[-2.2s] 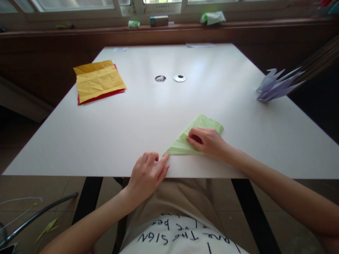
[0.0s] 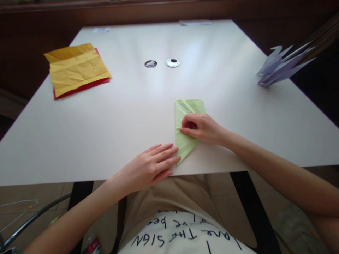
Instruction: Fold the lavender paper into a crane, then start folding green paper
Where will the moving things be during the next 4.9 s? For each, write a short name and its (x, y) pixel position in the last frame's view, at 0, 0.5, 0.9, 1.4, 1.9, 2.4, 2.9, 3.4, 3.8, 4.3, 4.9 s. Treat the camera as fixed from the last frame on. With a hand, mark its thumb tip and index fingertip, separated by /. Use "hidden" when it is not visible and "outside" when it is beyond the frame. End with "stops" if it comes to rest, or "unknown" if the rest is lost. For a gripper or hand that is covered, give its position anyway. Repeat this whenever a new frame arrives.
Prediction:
left hand: (170, 172)/(181, 159) (170, 172)/(180, 158) (171, 172)/(181, 159) (169, 171)/(181, 162) (169, 171)/(181, 162) (169, 171)/(181, 162) (170, 172)/(181, 162) (174, 171)/(184, 156) (182, 158)/(182, 156) (183, 155)/(188, 148) (183, 156)/(188, 148)
right hand: (182, 130)/(185, 130) (182, 129)/(184, 130) (181, 129)/(184, 130) (181, 129)/(184, 129) (181, 129)/(184, 129) (181, 129)/(184, 129) (181, 129)/(184, 129) (179, 129)/(183, 125) (179, 130)/(183, 126) (198, 151)/(189, 145) (214, 146)/(204, 134)

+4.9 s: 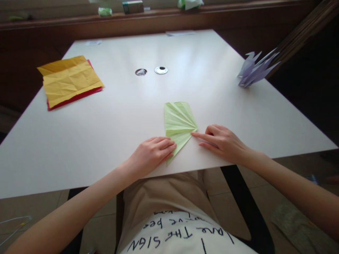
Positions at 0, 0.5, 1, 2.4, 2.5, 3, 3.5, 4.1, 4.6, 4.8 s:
light green origami paper: (179, 128) (178, 127) (179, 127) (179, 127) (178, 128) (186, 127) (189, 134) (189, 133) (189, 136) (191, 135)
left hand: (173, 155)/(177, 148) (173, 155)/(177, 148) (169, 154)/(182, 148) (160, 173)/(172, 164) (159, 175)/(171, 165) (163, 167)/(168, 160) (165, 156)/(168, 154) (166, 153)/(167, 155) (162, 154)/(165, 157) (162, 154)/(165, 156)
right hand: (201, 144)/(191, 134) (206, 137)/(198, 128) (197, 149)/(187, 139) (197, 150)/(187, 139) (197, 150)/(187, 139) (198, 151)/(190, 144) (190, 159)/(188, 154) (196, 150)/(189, 149) (207, 150)/(198, 149) (205, 146)/(199, 147)

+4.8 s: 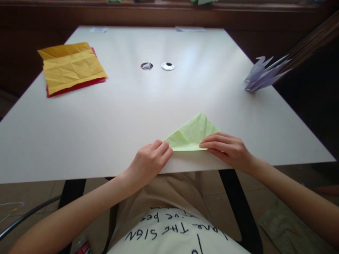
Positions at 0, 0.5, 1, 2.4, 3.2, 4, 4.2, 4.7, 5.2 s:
light green origami paper: (194, 135) (191, 132) (189, 132) (189, 132) (189, 145) (185, 144) stops
left hand: (164, 152)/(166, 155) (167, 143)/(172, 140) (169, 143)/(178, 135) (173, 141)/(179, 134) (173, 159)/(181, 144) (154, 149)/(157, 141) (154, 149)/(156, 139) (152, 150)/(153, 143) (151, 150)/(151, 147)
right hand: (208, 148)/(201, 148) (197, 133)/(198, 135) (194, 133)/(194, 129) (186, 127)/(185, 127) (187, 137)/(187, 137) stops

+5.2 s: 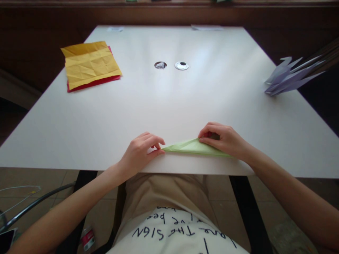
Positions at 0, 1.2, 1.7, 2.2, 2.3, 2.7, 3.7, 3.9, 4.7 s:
light green origami paper: (198, 147) (197, 148) (197, 147) (197, 147) (197, 147) (202, 140) (203, 140) (204, 137) (192, 101)
left hand: (162, 149)/(163, 146) (177, 170)/(178, 153) (175, 172)/(177, 155) (162, 169)/(168, 156) (160, 166)/(167, 156) (183, 158)/(184, 140) (171, 138)/(176, 135) (172, 135)/(177, 128) (159, 96)/(165, 92)
right hand: (200, 139)/(201, 140) (201, 139)/(201, 140) (201, 139)/(201, 140) (201, 139)/(201, 140) (200, 139)/(201, 140) (204, 134)/(204, 133) (207, 132)/(206, 133) (208, 129)/(207, 130) (191, 97)/(192, 99)

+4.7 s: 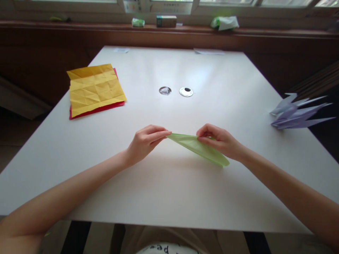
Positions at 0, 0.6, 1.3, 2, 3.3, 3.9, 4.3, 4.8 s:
light green origami paper: (201, 146) (186, 123) (185, 120) (185, 117) (192, 127) (192, 130) (191, 131) (191, 127)
left hand: (166, 138)/(173, 134) (162, 115)/(161, 115) (159, 113)/(158, 114) (157, 112)/(156, 115) (158, 120)/(161, 120) (168, 137)/(175, 125) (172, 145)/(176, 128) unknown
right hand: (199, 138)/(200, 139) (192, 122)/(187, 119) (194, 123)/(186, 119) (197, 123)/(188, 115) (194, 123)/(192, 125) (192, 123)/(191, 126) (193, 124)/(191, 127) (182, 138)/(175, 131)

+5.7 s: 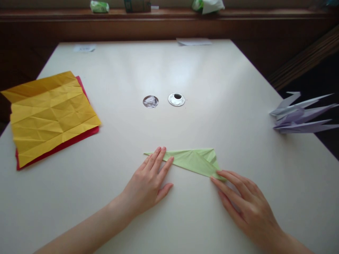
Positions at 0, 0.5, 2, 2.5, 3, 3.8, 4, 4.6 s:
light green origami paper: (194, 161) (194, 161) (193, 161) (192, 156) (188, 154) (192, 155) (195, 156) (196, 156)
right hand: (225, 192)/(213, 179) (244, 194)/(236, 183) (201, 170)/(193, 154) (193, 167)/(186, 164) unknown

